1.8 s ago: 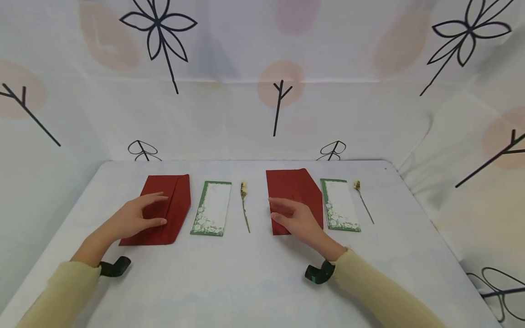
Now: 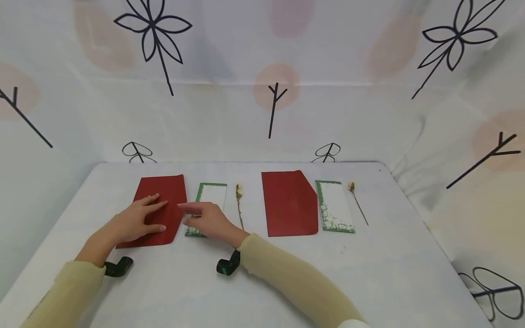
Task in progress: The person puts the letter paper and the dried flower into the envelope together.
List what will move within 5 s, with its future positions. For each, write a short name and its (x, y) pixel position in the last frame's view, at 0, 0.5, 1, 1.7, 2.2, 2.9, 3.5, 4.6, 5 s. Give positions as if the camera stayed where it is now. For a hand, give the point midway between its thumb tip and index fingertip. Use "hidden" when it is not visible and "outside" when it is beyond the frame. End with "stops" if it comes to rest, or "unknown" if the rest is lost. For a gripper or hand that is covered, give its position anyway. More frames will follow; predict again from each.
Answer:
right hand: (186, 214) (174, 216) (172, 227) (172, 227) unknown

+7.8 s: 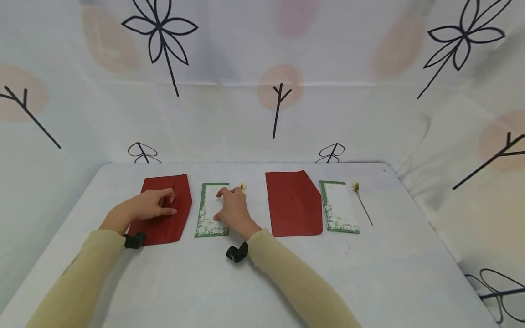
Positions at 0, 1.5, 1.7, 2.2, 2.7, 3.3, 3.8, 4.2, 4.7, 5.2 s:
green-bordered letter paper: (213, 210) (213, 213) (215, 212) (217, 212) (212, 206) (196, 202) (188, 205) (182, 204) (179, 207) (178, 208)
right hand: (222, 208) (227, 206) (228, 207) (231, 207) (228, 201) (212, 199) (202, 203) (197, 202) (192, 203) (191, 205)

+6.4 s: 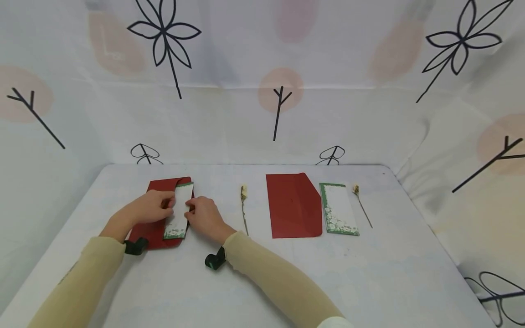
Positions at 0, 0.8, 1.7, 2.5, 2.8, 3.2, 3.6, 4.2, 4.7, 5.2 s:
red envelope: (163, 212) (169, 213) (173, 213) stops
left hand: (177, 210) (181, 210) (184, 209) (185, 210) stops
right hand: (191, 210) (189, 211) (190, 207) (190, 207) (193, 207) (202, 203) (219, 198) (246, 199) (250, 207) (248, 210)

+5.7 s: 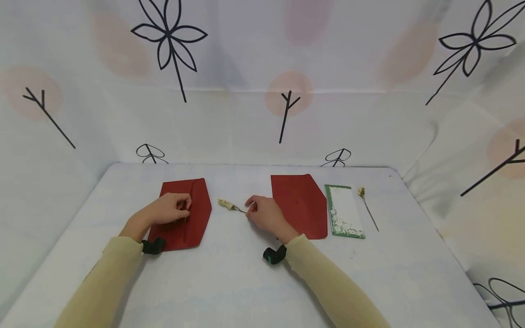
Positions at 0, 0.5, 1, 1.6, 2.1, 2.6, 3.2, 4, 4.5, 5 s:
dried yellow flower: (242, 211) (243, 209) (244, 209) (237, 204) (219, 205) (201, 207) (194, 210) (189, 210) stops
right hand: (254, 211) (254, 212) (255, 213) (244, 208) (224, 209) (205, 211) (198, 214) (195, 214) stops

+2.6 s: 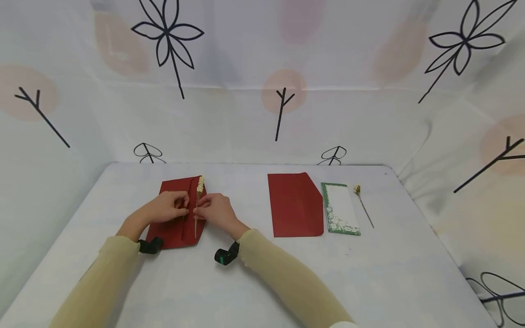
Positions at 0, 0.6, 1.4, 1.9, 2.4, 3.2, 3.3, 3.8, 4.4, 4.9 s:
dried yellow flower: (198, 206) (191, 209) (186, 209) (185, 210) (183, 210) (183, 210) (183, 210) (184, 209) (180, 213) (180, 211)
right hand: (202, 210) (195, 213) (192, 213) (191, 212) (190, 214) (190, 214) (190, 214) (191, 210) (188, 212) (189, 215)

